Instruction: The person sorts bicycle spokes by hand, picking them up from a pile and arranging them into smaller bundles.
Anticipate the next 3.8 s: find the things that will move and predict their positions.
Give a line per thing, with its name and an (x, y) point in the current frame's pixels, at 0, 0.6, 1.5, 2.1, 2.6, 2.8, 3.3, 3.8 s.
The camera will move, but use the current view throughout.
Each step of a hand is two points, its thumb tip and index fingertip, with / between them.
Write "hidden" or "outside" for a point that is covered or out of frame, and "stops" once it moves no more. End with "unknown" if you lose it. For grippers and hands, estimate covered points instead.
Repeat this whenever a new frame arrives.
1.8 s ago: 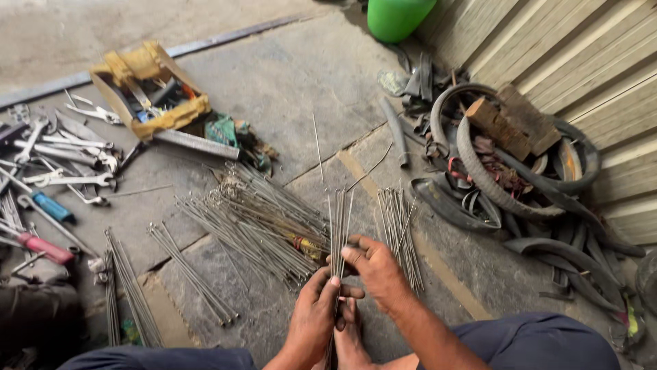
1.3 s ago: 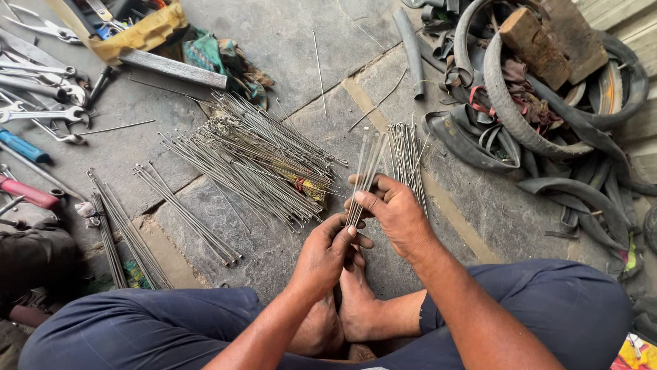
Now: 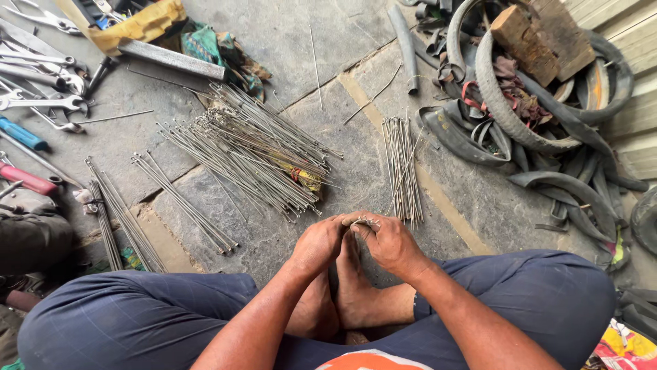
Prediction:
handful of metal bicycle spokes: (358, 228) (374, 240) (369, 238) (390, 238) (399, 229) (392, 230) (396, 219) (403, 225)
left hand: (349, 230)/(354, 216) (376, 243)/(385, 251) (367, 232)/(379, 232) (350, 220)/(360, 224) (337, 203)/(347, 207) (337, 201)/(347, 205) (366, 227)/(381, 230) (393, 261)/(397, 269)
right hand: (356, 224)/(350, 216) (381, 191)/(367, 193) (386, 185)/(373, 184) (397, 179)/(384, 180) (383, 181)/(375, 185) (370, 193)/(365, 199) (384, 181)/(388, 189) (395, 172)/(401, 181)

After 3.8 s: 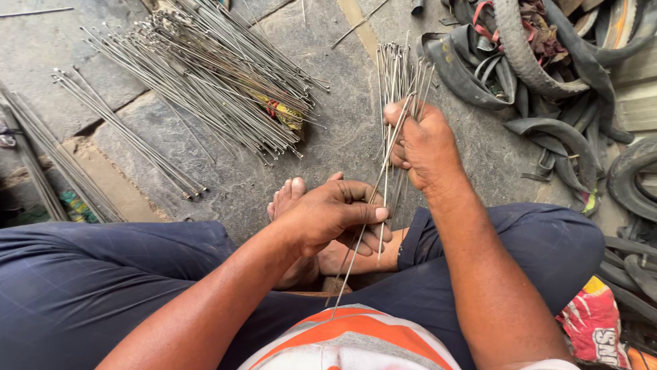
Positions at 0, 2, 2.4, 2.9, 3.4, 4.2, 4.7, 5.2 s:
handful of metal bicycle spokes: (395, 170) (493, 350) outside (385, 163) (363, 166) (354, 161) (350, 165) (347, 162)
left hand: (383, 208)/(385, 217) (342, 179)/(341, 174) (321, 179)/(327, 178) (354, 178)/(366, 179) (362, 171)/(370, 172) (355, 164)/(363, 162) (353, 163)/(362, 165) (352, 163)/(354, 170)
right hand: (391, 107)/(396, 120) (477, 345)/(472, 343) outside (393, 111)/(382, 98) (376, 115)/(357, 94) (376, 119)/(371, 107) (375, 120)/(376, 118) (381, 118)/(377, 111)

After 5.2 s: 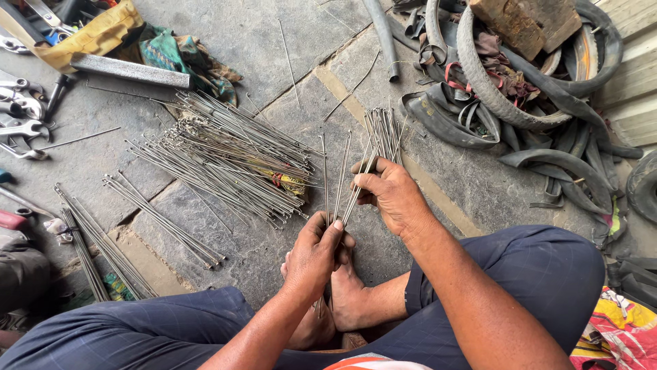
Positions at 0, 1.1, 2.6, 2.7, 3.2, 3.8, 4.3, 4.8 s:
handful of metal bicycle spokes: (335, 222) (333, 221) (328, 224) (321, 224) (307, 226) (289, 206) (281, 202) (321, 228)
left hand: (339, 223)/(343, 228) (338, 224)/(342, 234) (333, 218)/(338, 229) (328, 216)/(333, 224) (303, 209)/(307, 210) (298, 196)/(302, 196) (305, 196)/(306, 193) (336, 220)/(339, 222)
right hand: (358, 176)/(355, 170) (367, 167)/(359, 156) (356, 177)/(349, 172) (355, 177)/(347, 173) (359, 174)/(353, 171) (381, 160)/(373, 156) (326, 231)/(315, 218) (350, 185)/(344, 178)

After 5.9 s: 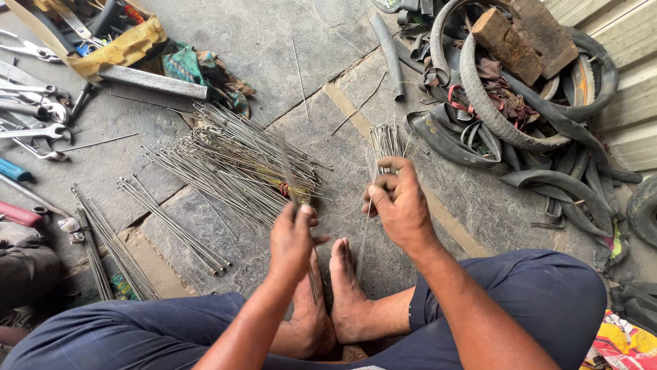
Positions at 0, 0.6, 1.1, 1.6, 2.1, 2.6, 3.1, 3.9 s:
handful of metal bicycle spokes: (298, 214) (285, 186) (279, 190) (285, 189) (280, 197) (288, 193) (298, 195) (298, 206)
left hand: (308, 204)/(315, 205) (303, 188)/(307, 190) (306, 194)/(307, 191) (306, 196)/(306, 199) (304, 192)/(303, 195) (310, 193)/(308, 198) (318, 201)/(314, 202) (308, 198)/(316, 204)
right hand: (368, 188)/(369, 169) (338, 215)/(332, 207) (329, 220)/(323, 218) (325, 220)/(322, 222) (331, 213)/(319, 219) (330, 216)/(326, 205) (327, 215)/(323, 218) (340, 208)/(338, 203)

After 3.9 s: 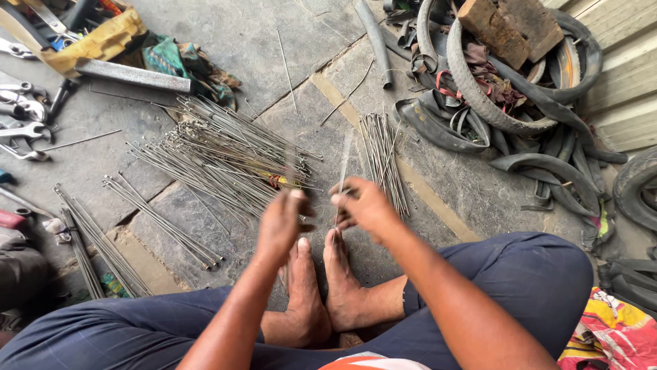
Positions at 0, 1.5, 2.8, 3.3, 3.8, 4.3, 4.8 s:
handful of metal bicycle spokes: (291, 200) (304, 209) (321, 208) (305, 210) stops
small bundle of metal bicycle spokes: (384, 164) (384, 164) (384, 164) (384, 164) (376, 153) (375, 148) (377, 158)
left hand: (300, 193)/(308, 198) (316, 200)/(321, 207) (324, 209)/(328, 219) (313, 206)/(316, 218) (314, 205)/(317, 217) (317, 204)/(323, 215) (314, 204)/(321, 208)
right hand: (333, 201)/(330, 196) (373, 208)/(372, 205) (407, 153)/(411, 149) (423, 227)/(427, 222) (407, 187)/(412, 184) (381, 179)/(397, 164) (395, 183)/(403, 173)

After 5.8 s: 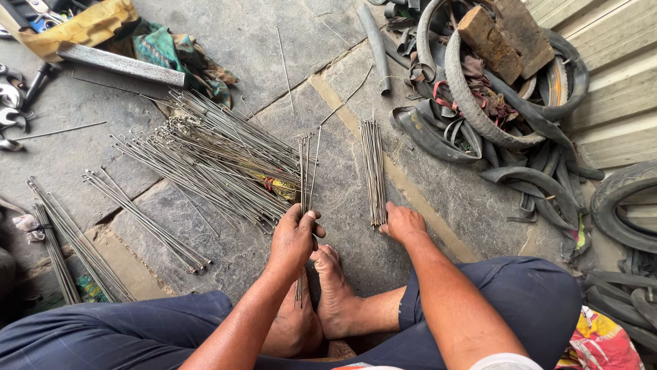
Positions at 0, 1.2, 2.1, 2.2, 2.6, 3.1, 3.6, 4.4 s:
handful of metal bicycle spokes: (304, 216) (321, 233) (340, 231) (341, 232) (345, 233) (337, 225) (337, 221) (341, 224)
left hand: (313, 212)/(319, 217) (329, 221)/(338, 224) (331, 240)/(332, 225) (332, 240)/(336, 224) (347, 240)/(354, 248) (341, 233)/(349, 237) (335, 230)/(346, 228) (337, 231)/(349, 231)
right hand: (380, 233)/(391, 212) (352, 174)/(340, 176) (332, 234)/(324, 229) (333, 235)/(324, 230) (367, 185)/(356, 192) (349, 194)/(341, 189) (348, 197)/(338, 192) (341, 198)/(341, 194)

